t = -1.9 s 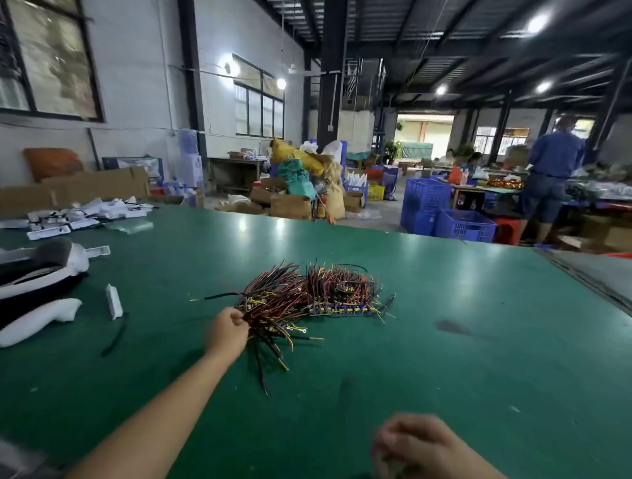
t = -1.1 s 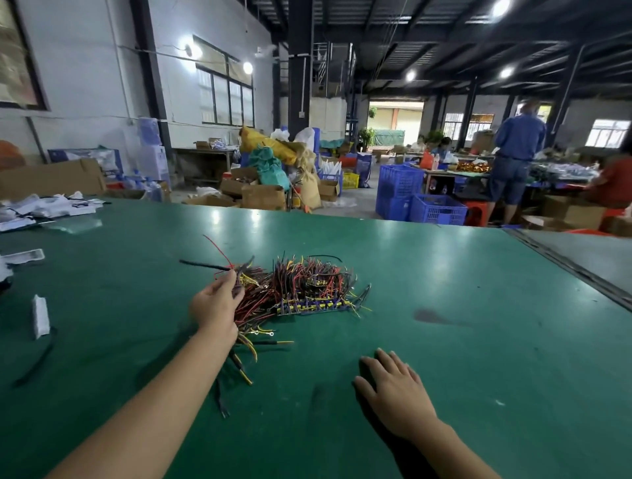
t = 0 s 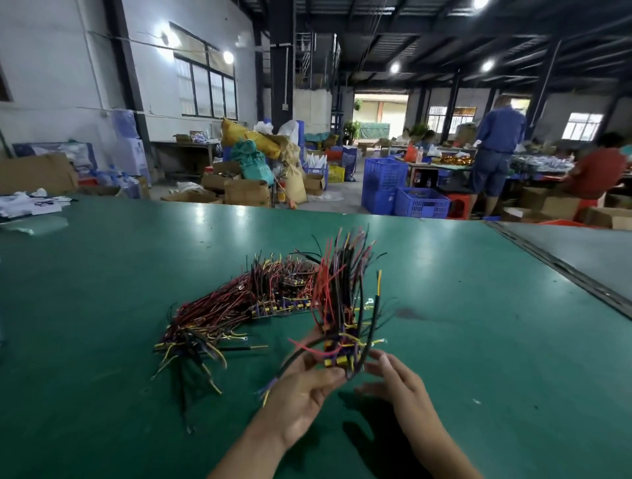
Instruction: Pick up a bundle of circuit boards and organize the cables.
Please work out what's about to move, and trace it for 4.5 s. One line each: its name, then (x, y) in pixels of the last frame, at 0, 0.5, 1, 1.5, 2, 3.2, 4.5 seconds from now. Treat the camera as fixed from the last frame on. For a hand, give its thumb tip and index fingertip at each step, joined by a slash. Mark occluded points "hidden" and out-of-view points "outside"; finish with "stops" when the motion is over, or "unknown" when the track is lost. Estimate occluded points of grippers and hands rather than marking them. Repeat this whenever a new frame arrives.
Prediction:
strip of wired circuit boards: (341, 326) (349, 340) (343, 342) (329, 352) (323, 349) (320, 353) (289, 349)
left hand: (344, 383)/(338, 340) (348, 406)/(346, 343) (353, 404)/(332, 339) (330, 358)/(339, 351) (338, 376)/(331, 358) (334, 373)/(328, 360) (307, 356)/(306, 358)
right hand: (377, 359)/(360, 355) (384, 375)/(361, 354) (352, 383)/(340, 370) (357, 401)/(353, 398) (359, 377)/(349, 379) (356, 378)/(351, 385) (427, 342)/(425, 342)

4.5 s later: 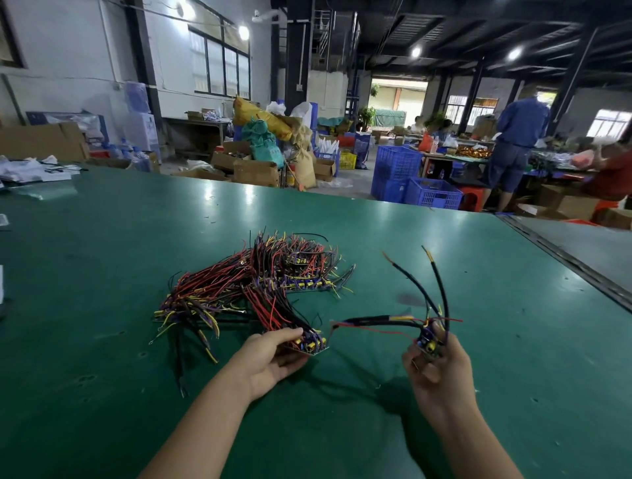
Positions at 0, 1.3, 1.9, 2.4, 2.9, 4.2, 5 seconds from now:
small green circuit boards with cables: (429, 334) (354, 350) (355, 349) (356, 350) (355, 336) (346, 350) (347, 353)
left hand: (304, 333)/(303, 335) (350, 352)/(347, 345) (348, 367)/(350, 355) (346, 367)/(347, 357) (322, 347)/(329, 328) (354, 367)/(352, 353) (348, 372)/(347, 362)
right hand: (428, 327)/(427, 327) (348, 343)/(343, 354) (347, 358)/(343, 355) (350, 354)/(350, 347) (371, 338)/(372, 332) (347, 350)/(346, 350) (349, 359)/(343, 355)

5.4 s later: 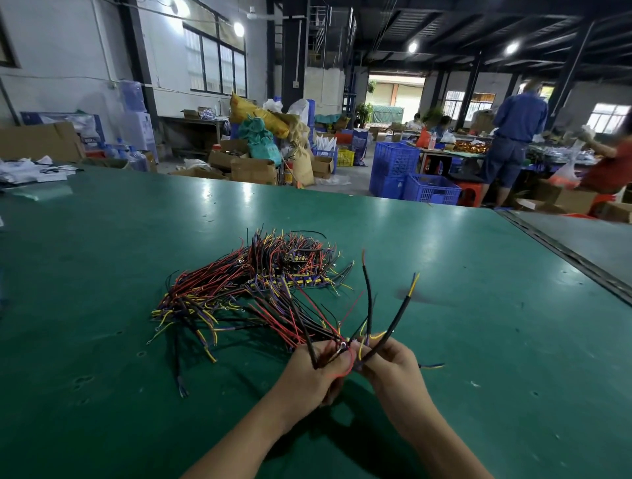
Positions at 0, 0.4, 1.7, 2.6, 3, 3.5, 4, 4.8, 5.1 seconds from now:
left hand: (360, 346)/(349, 372) (365, 351)/(353, 377) (357, 360)/(338, 393) (342, 343)/(336, 370) (331, 331)/(342, 363) (331, 331)/(338, 354) (357, 349)/(356, 382) (350, 344)/(339, 353) (363, 370)/(338, 354)
right hand: (342, 352)/(348, 354) (348, 341)/(341, 363) (357, 339)/(351, 387) (366, 342)/(349, 334) (342, 377)/(336, 347) (352, 358)/(342, 344) (341, 356)/(335, 341) (348, 352)/(351, 335) (348, 367)/(337, 352)

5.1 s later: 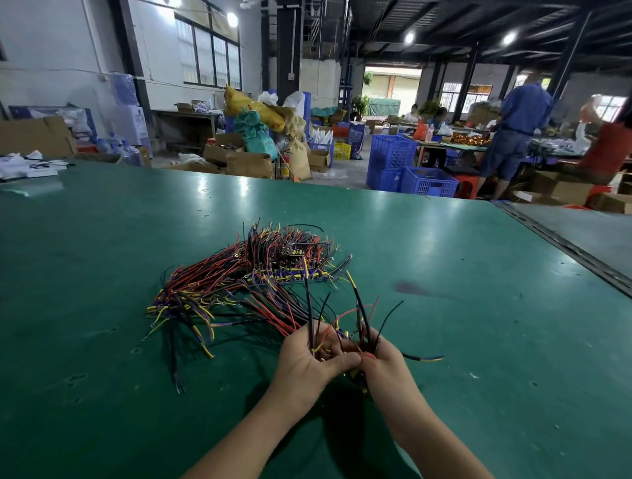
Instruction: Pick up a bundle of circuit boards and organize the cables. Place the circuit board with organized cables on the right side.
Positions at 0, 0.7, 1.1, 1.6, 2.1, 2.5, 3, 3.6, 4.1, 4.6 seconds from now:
strip of wired circuit boards: (288, 314) (288, 314) (288, 314) (288, 314) (301, 315) (298, 316) (303, 324) (318, 316) (289, 306) (299, 313)
small green circuit boards with cables: (354, 350) (362, 351) (355, 346) (370, 338) (421, 282) (431, 306) (444, 317) stops
left hand: (362, 363)/(337, 348) (339, 334)/(318, 348) (341, 362)/(339, 343) (350, 354)/(357, 347) (350, 354)/(347, 336) (327, 336)/(318, 341) (303, 327)/(279, 327) (295, 332)/(281, 308) (311, 319)/(298, 304) (326, 335)/(320, 320)
right hand: (347, 361)/(336, 346) (355, 343)/(355, 329) (320, 353)/(326, 342) (347, 334)/(349, 317) (382, 269)/(419, 269) (411, 303)/(443, 299) (320, 357)/(346, 353) (322, 351)/(341, 332) (336, 335)/(339, 324) (336, 336)/(341, 311)

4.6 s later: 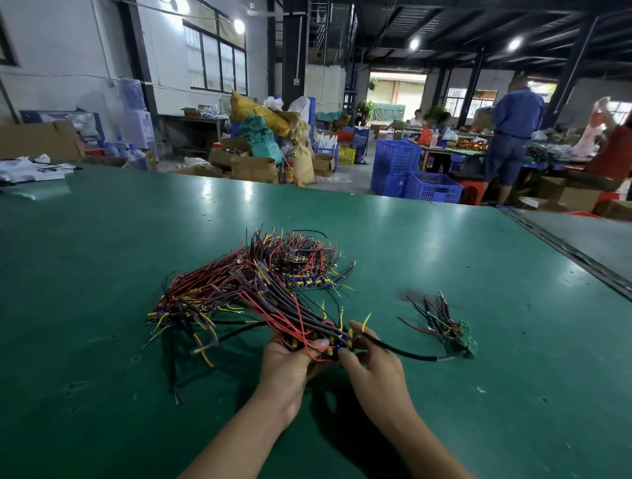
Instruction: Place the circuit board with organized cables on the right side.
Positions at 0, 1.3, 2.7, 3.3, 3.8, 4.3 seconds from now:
strip of wired circuit boards: (301, 324) (307, 331) (294, 329) (283, 335) stops
small circuit board section with cables: hidden (372, 344) (380, 348) (367, 356) (357, 356) (349, 353)
left hand: (328, 346)/(323, 330) (345, 357)/(339, 342) (316, 348)/(310, 359) (346, 355)/(349, 358) (349, 366)/(346, 346) (331, 353)/(342, 349)
right hand: (338, 347)/(344, 321) (365, 321)/(351, 346) (380, 320)/(354, 335) (355, 330)/(334, 349) (347, 342)/(341, 353) (349, 347)/(351, 363)

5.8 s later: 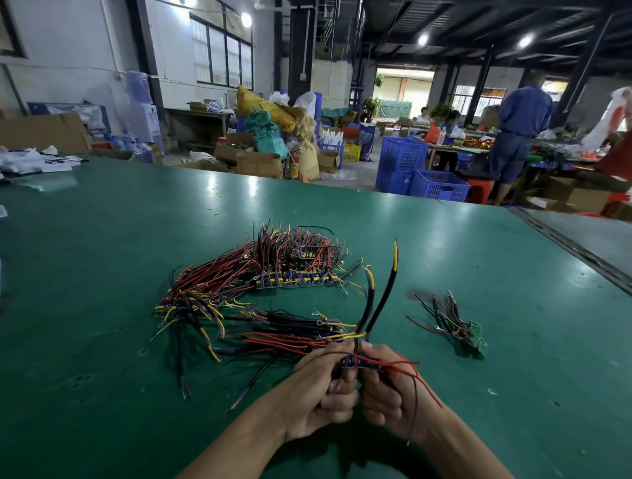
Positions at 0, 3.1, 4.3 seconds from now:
left hand: (357, 343)/(350, 376) (356, 356)/(356, 336) (348, 354)/(359, 340)
right hand: (360, 345)/(375, 383) (339, 330)/(320, 345) (364, 380)/(347, 336)

